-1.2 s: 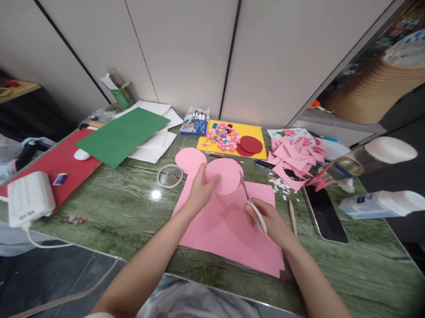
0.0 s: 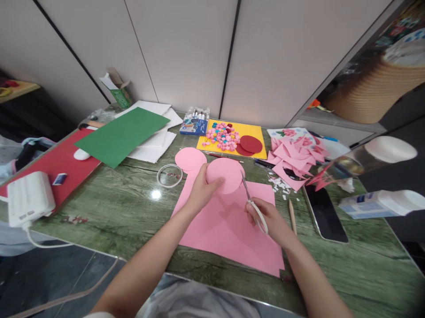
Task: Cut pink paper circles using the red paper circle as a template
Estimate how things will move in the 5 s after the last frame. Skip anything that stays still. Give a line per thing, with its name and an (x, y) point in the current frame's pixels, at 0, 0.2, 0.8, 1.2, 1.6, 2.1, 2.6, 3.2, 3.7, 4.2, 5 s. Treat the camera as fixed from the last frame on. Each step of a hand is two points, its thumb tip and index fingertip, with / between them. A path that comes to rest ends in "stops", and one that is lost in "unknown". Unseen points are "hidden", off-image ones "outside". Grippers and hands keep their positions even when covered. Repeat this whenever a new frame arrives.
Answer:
white-handled scissors: (252, 201) (252, 202) (251, 202) (252, 203) (251, 202) (252, 204) (255, 202) (254, 202) (253, 201) (277, 189) (255, 202)
left hand: (223, 177)/(218, 168) (223, 181)/(219, 171) (220, 176)/(215, 168) (221, 178)/(220, 172) (220, 176)/(217, 169) (217, 173)/(213, 167) (220, 175)/(216, 170) (221, 175)/(217, 172) (220, 175)/(216, 169) (221, 175)/(216, 170) (216, 172)/(214, 164)
right hand: (246, 205)/(252, 218) (246, 205)/(249, 216) (245, 205)/(251, 219) (246, 206)/(249, 217) (245, 205)/(252, 220) (247, 208)/(252, 220) (249, 205)/(252, 214) (248, 205)/(253, 216) (247, 205)/(255, 217) (287, 184)/(271, 192) (263, 206)/(243, 211)

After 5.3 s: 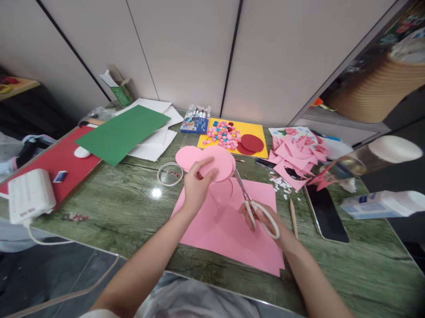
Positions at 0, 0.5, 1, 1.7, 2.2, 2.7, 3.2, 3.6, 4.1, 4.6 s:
pink paper circle: (217, 164) (227, 170) (229, 173) (227, 171) (225, 168) (229, 171) stops
left hand: (216, 171)/(213, 160) (226, 180)/(225, 166) (228, 182)/(227, 168) (225, 179)/(226, 173) (224, 177)/(224, 166) (227, 181)/(226, 166) (225, 181)/(226, 169) (224, 179)/(225, 168) (228, 183)/(229, 168) (226, 181)/(228, 172)

